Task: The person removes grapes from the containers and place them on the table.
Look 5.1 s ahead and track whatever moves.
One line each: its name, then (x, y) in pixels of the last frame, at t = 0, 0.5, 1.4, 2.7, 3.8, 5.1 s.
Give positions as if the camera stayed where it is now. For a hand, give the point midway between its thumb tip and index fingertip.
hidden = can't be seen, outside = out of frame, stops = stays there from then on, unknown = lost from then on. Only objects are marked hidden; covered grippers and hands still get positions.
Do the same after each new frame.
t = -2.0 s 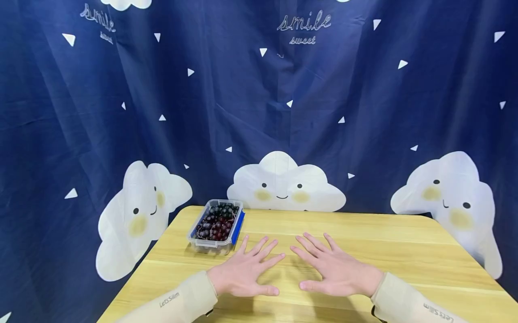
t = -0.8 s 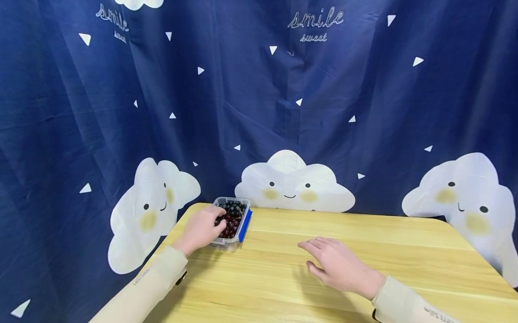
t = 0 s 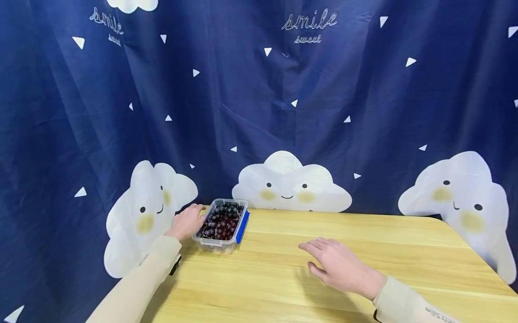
clear plastic container with blue clips: (222, 225) (222, 225) (222, 225) (222, 225) (223, 224) (237, 231)
bunch of black grapes: (227, 210) (227, 210) (227, 210) (227, 210) (227, 210) (241, 216)
left hand: (203, 212) (203, 214) (203, 215) (203, 215) (204, 214) (216, 222)
right hand: (304, 256) (304, 260) (281, 243) (239, 216) (237, 219) (252, 224)

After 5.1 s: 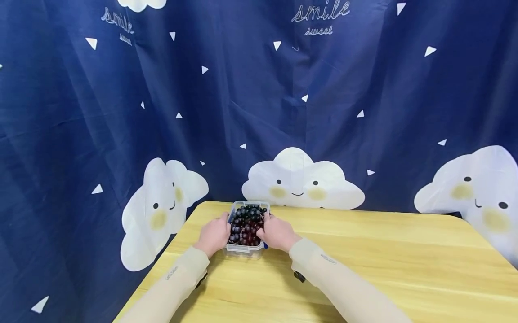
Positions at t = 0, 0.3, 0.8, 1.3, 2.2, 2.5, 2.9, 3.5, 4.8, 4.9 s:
clear plastic container with blue clips: (247, 229) (252, 232) (259, 238) (266, 245) (276, 253) (279, 254) (280, 257) stops
bunch of black grapes: (250, 214) (256, 216) (261, 221) (268, 227) (278, 232) (280, 234) (283, 235) stops
left hand: (226, 219) (231, 224) (236, 228) (244, 233) (254, 239) (255, 243) stops
right hand: (261, 222) (267, 225) (274, 231) (282, 238) (294, 245) (297, 247) (298, 249) (299, 250) stops

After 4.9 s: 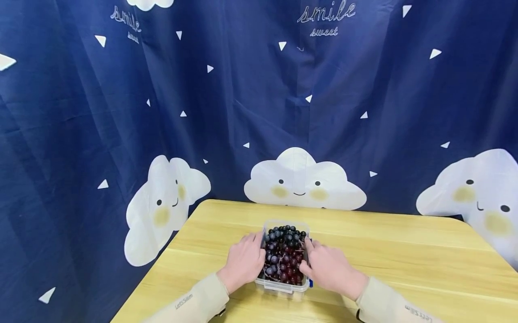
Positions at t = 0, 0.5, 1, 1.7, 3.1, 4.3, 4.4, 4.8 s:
right hand: (302, 252) (302, 251) (302, 250) (302, 249) (278, 235) (272, 236) stops

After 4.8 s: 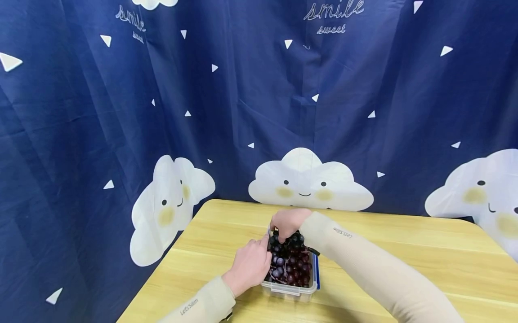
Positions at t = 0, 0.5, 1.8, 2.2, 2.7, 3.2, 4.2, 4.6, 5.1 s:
bunch of black grapes: (291, 240) (291, 240) (290, 245) (290, 245) (292, 245) (292, 244) (297, 235) (299, 233) (305, 227)
right hand: (274, 239) (277, 242) (279, 244) (277, 244) (281, 247) (280, 244) (284, 231) (286, 227) (294, 218)

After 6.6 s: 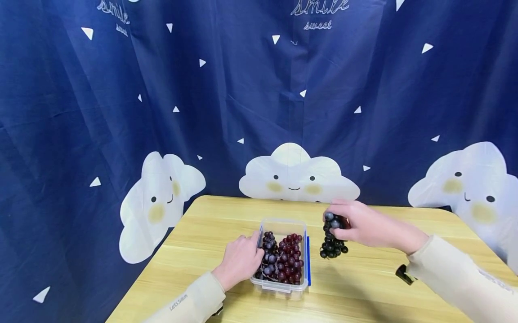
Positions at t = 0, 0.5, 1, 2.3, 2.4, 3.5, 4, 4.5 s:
bunch of black grapes: (334, 236) (340, 256) (340, 266) (327, 249) stops
right hand: (330, 228) (334, 250) (331, 254) (319, 232) (320, 231) (328, 231) (316, 239) (312, 248)

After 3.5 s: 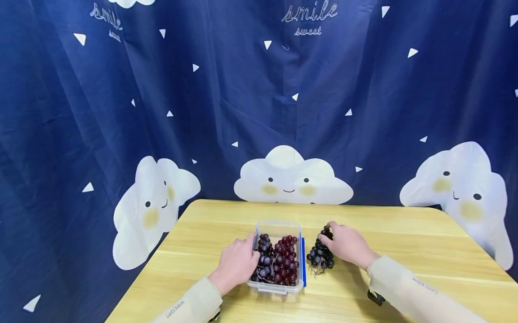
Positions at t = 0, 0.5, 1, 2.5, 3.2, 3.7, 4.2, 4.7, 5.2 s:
right hand: (323, 232) (311, 240) (308, 249) (311, 261) (309, 263) (309, 259) (311, 254) (315, 249) (311, 247)

